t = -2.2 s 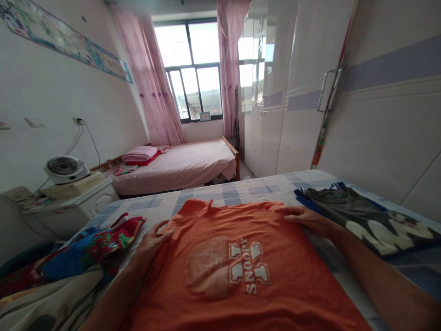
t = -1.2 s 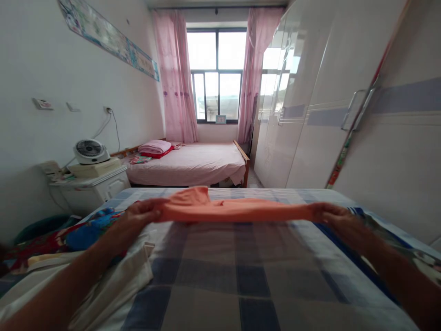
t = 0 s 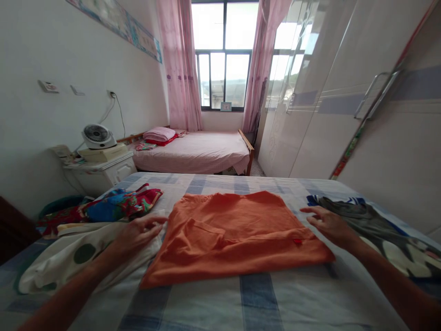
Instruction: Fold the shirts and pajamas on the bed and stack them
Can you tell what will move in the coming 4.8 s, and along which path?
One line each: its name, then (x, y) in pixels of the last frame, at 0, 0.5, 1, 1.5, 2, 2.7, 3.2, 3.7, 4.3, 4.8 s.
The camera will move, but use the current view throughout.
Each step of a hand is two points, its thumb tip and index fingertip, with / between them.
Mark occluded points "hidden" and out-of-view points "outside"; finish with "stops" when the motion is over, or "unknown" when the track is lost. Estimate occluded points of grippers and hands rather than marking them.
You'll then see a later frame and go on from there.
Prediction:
orange Snoopy T-shirt: (234, 237) (229, 238) (236, 218) (236, 218) (238, 233) stops
left hand: (166, 230)/(169, 224) (189, 201)/(189, 201) (189, 186)/(193, 177) (170, 236)/(183, 230) (173, 264)/(178, 255) (195, 244)/(198, 226) (217, 209)/(222, 205) (200, 198)/(201, 192) (193, 192)/(193, 187) (195, 191)/(191, 187)
right hand: (306, 217)/(298, 212) (270, 199)/(265, 197) (280, 187)/(278, 180) (309, 253)/(299, 243) (322, 258)/(308, 248) (289, 237)/(287, 223) (249, 217)/(244, 206) (271, 202)/(271, 195) (275, 199)/(274, 192) (278, 200)/(273, 198)

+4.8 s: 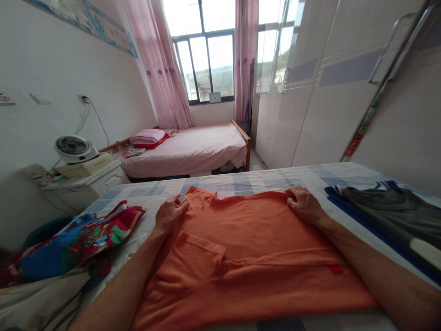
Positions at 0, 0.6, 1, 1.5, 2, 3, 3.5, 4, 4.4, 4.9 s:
orange Snoopy T-shirt: (248, 256) (245, 258) (250, 274) (250, 272) (253, 268) stops
left hand: (187, 201)/(182, 196) (189, 200)/(187, 186) (162, 248)/(174, 215) (160, 277)/(169, 279) (169, 225)/(170, 231) (203, 250)/(200, 227) (171, 251)/(174, 235) (143, 269)/(149, 268) (165, 274)/(150, 275) (160, 279)/(148, 292)
right hand: (290, 198)/(283, 195) (291, 198)/(285, 197) (323, 223)/(315, 221) (337, 240)/(324, 235) (312, 210)/(314, 217) (297, 227)/(296, 210) (313, 224)/(303, 213) (335, 232)/(321, 219) stops

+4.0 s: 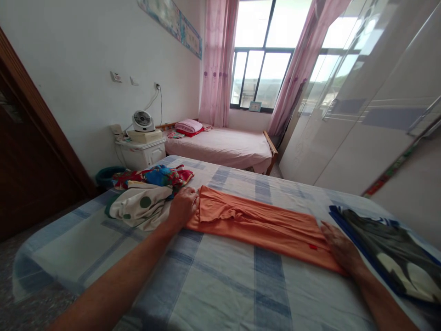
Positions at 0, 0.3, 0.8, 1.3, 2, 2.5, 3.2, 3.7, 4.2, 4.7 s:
orange Snoopy T-shirt: (258, 226) (258, 226) (259, 225) (260, 225) (286, 227) (299, 237) (283, 234) (288, 233) (298, 213) (286, 205)
left hand: (199, 200)/(199, 203) (208, 208)/(198, 207) (206, 209)/(199, 212) (214, 207)/(210, 210) (263, 193)/(260, 188) (289, 220)/(291, 215) (266, 212)/(266, 206) (273, 204)/(268, 210) (279, 192)/(281, 192) (284, 207)/(293, 206)
right hand: (323, 232)/(317, 224) (323, 230)/(317, 224) (321, 230)/(316, 224) (321, 230)/(315, 224) (323, 227)/(315, 222) (330, 225)/(317, 221) (298, 229)/(297, 218) (304, 229)/(298, 220) (325, 221)/(317, 213) (301, 231)/(285, 215)

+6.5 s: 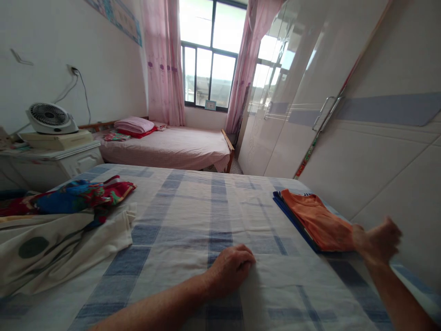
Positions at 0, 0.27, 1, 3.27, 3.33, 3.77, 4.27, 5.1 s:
white smiley-face T-shirt: (59, 248) (59, 248) hidden (191, 251) (194, 247) (199, 204) (206, 208) (210, 222)
right hand: (349, 222)/(376, 216) (274, 206)/(281, 194) (251, 214)/(251, 203) unknown

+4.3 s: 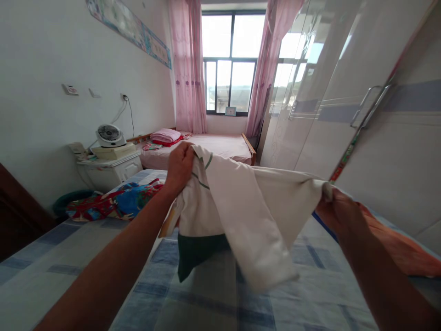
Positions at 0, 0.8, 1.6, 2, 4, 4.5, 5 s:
white smiley-face T-shirt: (238, 207) (243, 220) (258, 213) (254, 250) (251, 147) (240, 222) (240, 239)
left hand: (192, 149)/(196, 150) (178, 207)/(184, 209) (214, 216)/(227, 216) (193, 231)/(192, 224) (191, 132)/(194, 132) (197, 225)/(198, 214) (167, 233)/(166, 222)
right hand: (319, 187)/(322, 186) (333, 215)/(331, 208) (333, 187)/(331, 177) (322, 216)/(321, 213) (325, 148)/(324, 150) (301, 226)/(300, 219) (323, 241)/(318, 238)

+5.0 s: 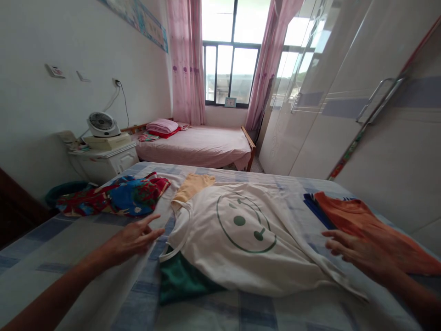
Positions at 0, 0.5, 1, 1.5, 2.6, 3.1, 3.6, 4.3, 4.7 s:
white smiley-face T-shirt: (241, 237) (242, 235) (242, 236) (243, 158) (238, 215) (238, 220) (234, 222) (235, 227) (241, 230)
left hand: (166, 231)/(165, 219) (187, 205)/(182, 210) (191, 202)/(186, 194) (189, 120)/(188, 112) (170, 217)/(174, 206) (173, 233)/(178, 225) unknown
right hand: (326, 239)/(319, 236) (278, 201)/(283, 208) (280, 197)/(277, 192) (308, 136)/(310, 129) (314, 225)/(309, 220) (314, 228)/(307, 221) (313, 229)/(304, 220) (276, 190)/(272, 188) (301, 220)/(290, 212)

